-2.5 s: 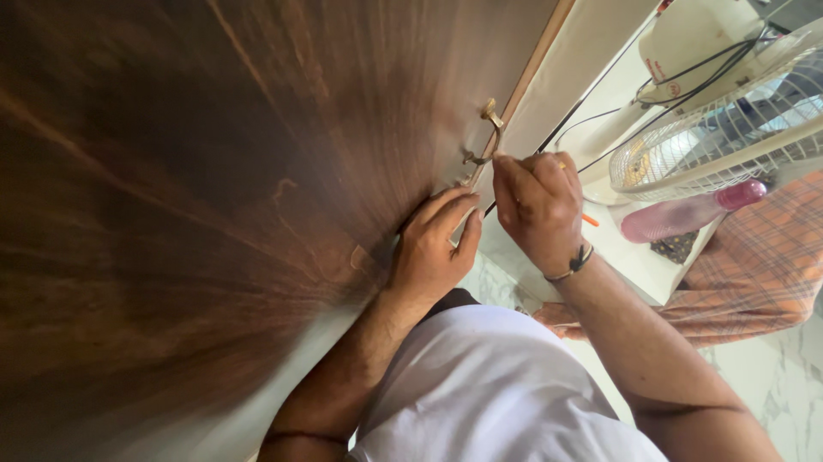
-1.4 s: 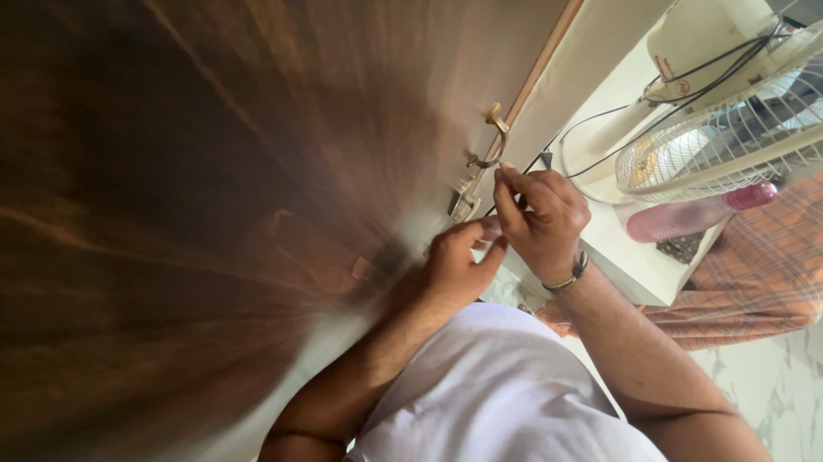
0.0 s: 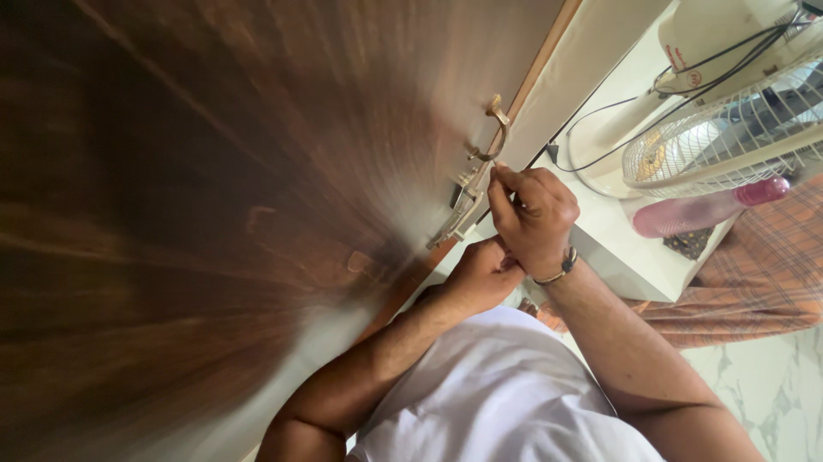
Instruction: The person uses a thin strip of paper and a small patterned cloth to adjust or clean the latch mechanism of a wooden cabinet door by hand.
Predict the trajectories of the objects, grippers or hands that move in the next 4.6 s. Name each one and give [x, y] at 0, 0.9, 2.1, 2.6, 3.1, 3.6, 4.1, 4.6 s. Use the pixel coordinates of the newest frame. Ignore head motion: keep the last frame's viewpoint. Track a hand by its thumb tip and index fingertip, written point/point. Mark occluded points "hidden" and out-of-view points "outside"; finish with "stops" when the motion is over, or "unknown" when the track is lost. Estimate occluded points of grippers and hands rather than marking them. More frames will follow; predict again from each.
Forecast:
small strip of white paper: [496, 164] [489, 171] [491, 170] [501, 151] [498, 166] [498, 160] [501, 162] [504, 146]
left hand: [524, 265]/[520, 265] [527, 265]/[524, 259] [529, 263]/[521, 264] [536, 259]/[529, 255] [535, 261]/[534, 257] [534, 257]/[529, 259] [535, 259]/[534, 258] [540, 255]/[537, 258]

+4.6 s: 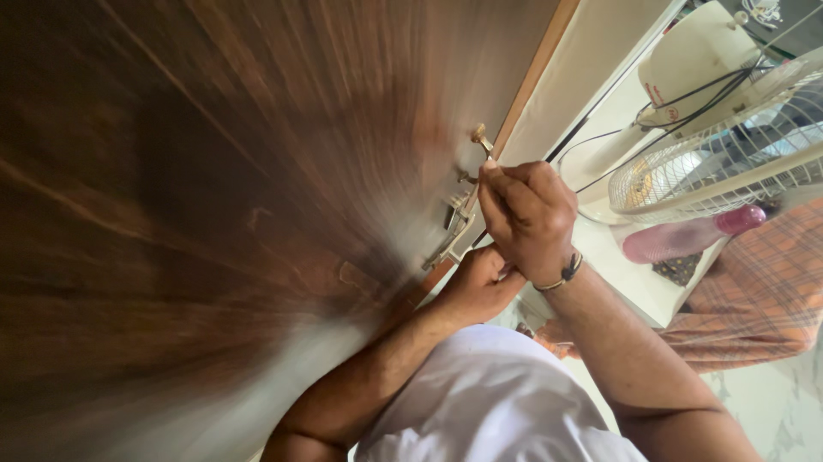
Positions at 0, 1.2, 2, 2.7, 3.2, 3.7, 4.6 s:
dark brown wooden door: [242, 187] [231, 187] [230, 189] [256, 198] [300, 242] [297, 288] [300, 259]
orange-handled knife: hidden hidden hidden [603, 309] [653, 318] [666, 323] [580, 259]
small strip of white paper: [490, 162] [480, 162] [481, 156] [560, 226] [580, 251] [567, 270] [527, 209]
left hand: [527, 271]/[524, 274] [532, 265]/[533, 267] [532, 259]/[526, 267] [485, 208]/[479, 153] [490, 217]/[501, 193] [462, 149]/[463, 154] [450, 175]/[447, 168]
right hand: [482, 174]/[488, 175] [475, 172]/[481, 173] [476, 167]/[481, 165] [569, 229]/[581, 234] [585, 258]/[588, 250] [577, 278]/[575, 269] [542, 220]/[534, 215]

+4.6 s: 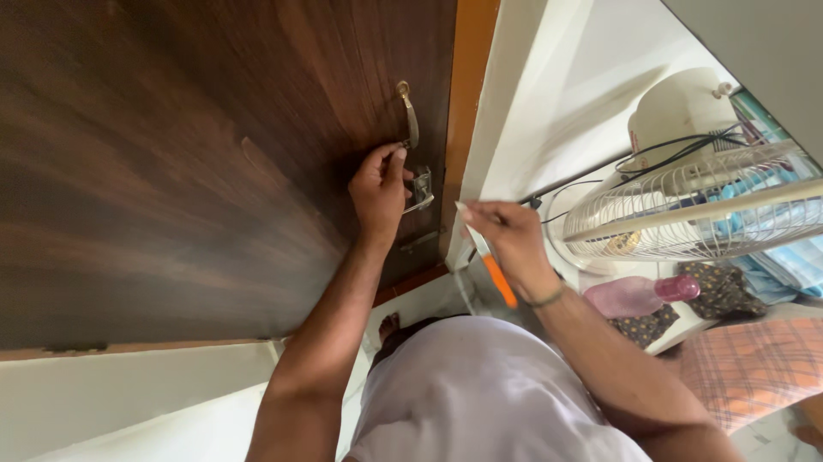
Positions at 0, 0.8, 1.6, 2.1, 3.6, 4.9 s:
orange-handled knife: [492, 268] hidden hidden hidden hidden [504, 170]
small strip of white paper: [460, 207] [413, 156] [413, 160] [412, 157] [421, 151] [418, 145]
right hand: [469, 220]/[465, 215] [421, 156]/[420, 153] [420, 161]/[418, 160] [420, 157]/[418, 156] [430, 151]/[434, 148] [433, 146]/[434, 142]

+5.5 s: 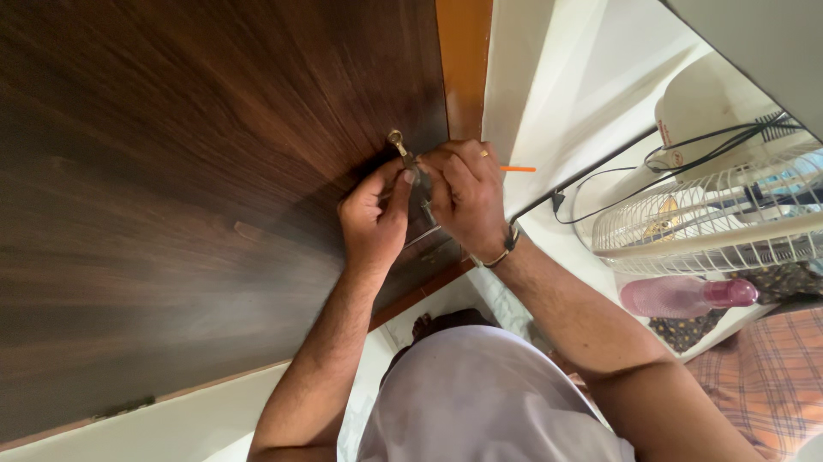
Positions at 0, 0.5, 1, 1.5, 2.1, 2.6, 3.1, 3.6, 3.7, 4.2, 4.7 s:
orange-handled knife: [513, 168] [512, 204] hidden hidden hidden hidden hidden hidden hidden hidden hidden
small strip of white paper: [415, 164] [432, 170] [414, 188] [415, 188] [414, 188] [420, 187] [421, 184] [426, 187] [427, 186] [426, 183] [426, 179]
left hand: [409, 176]/[412, 161] [412, 179]/[411, 166] [402, 190]/[404, 178] [403, 190]/[408, 178] [404, 191]/[407, 180] [410, 191]/[412, 180] [412, 191]/[414, 179] stops
right hand: [434, 162]/[428, 160] [441, 175]/[443, 172] [424, 186]/[421, 187] [423, 188]/[421, 188] [421, 185]/[420, 184] [426, 188]/[425, 187] [427, 181]/[426, 180] [431, 186]/[431, 187] [433, 185]/[432, 186] [433, 181]/[434, 182] [431, 177]/[434, 177]

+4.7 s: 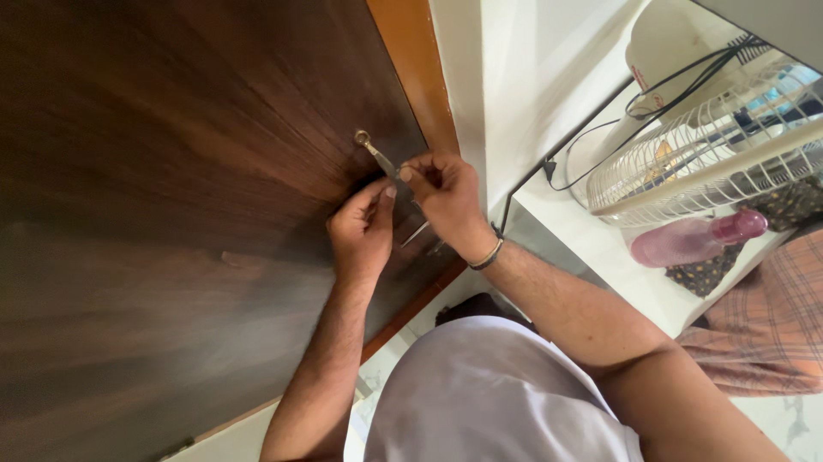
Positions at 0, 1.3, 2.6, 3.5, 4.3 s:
small strip of white paper: [399, 175] [454, 189] [467, 371] [542, 446] [525, 415]
left hand: [391, 189]/[392, 176] [394, 206]/[395, 193] [463, 366]/[474, 351] [425, 303]/[440, 260] [367, 232]/[392, 195]
right hand: [404, 171]/[407, 171] [459, 193]/[459, 193] [476, 381]/[472, 373] [543, 457]/[543, 447] [526, 428]/[526, 418]

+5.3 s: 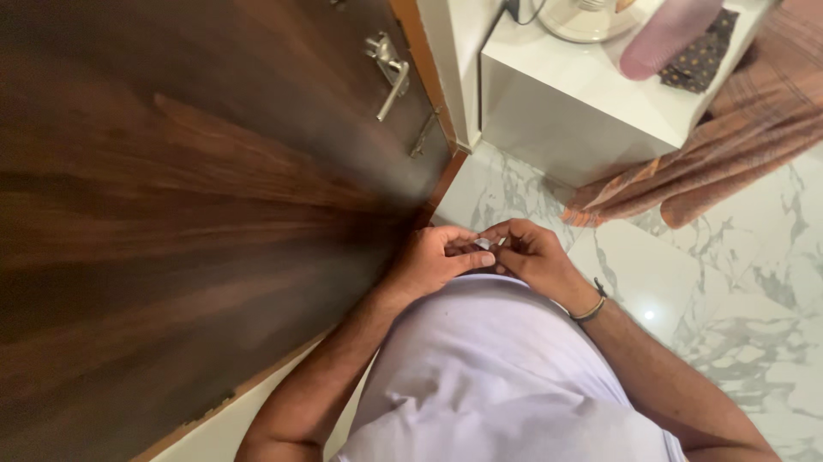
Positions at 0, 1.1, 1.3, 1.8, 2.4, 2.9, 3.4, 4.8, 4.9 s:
dark brown wooden door: [206, 180] [206, 180] [206, 180] [203, 212] [206, 213] [208, 215] [210, 218] [201, 211] [201, 210]
orange-handled knife: hidden hidden hidden hidden [496, 92] [491, 108] [493, 97] [493, 110] [494, 110]
small strip of white paper: [484, 243] [451, 207] [440, 162] [409, 73] [405, 73] [402, 91] [405, 68] [407, 80] [407, 79]
left hand: [485, 259]/[478, 241] [444, 204]/[445, 209] [420, 177]/[421, 184] [386, 136]/[379, 118] [383, 132]/[386, 120] stops
right hand: [497, 250]/[486, 238] [458, 218]/[451, 209] [449, 169]/[442, 165] [416, 73]/[418, 74] [416, 73]/[413, 73] [413, 95]/[410, 93] [413, 72]/[412, 70] [411, 84]/[413, 83] [412, 85]/[412, 82]

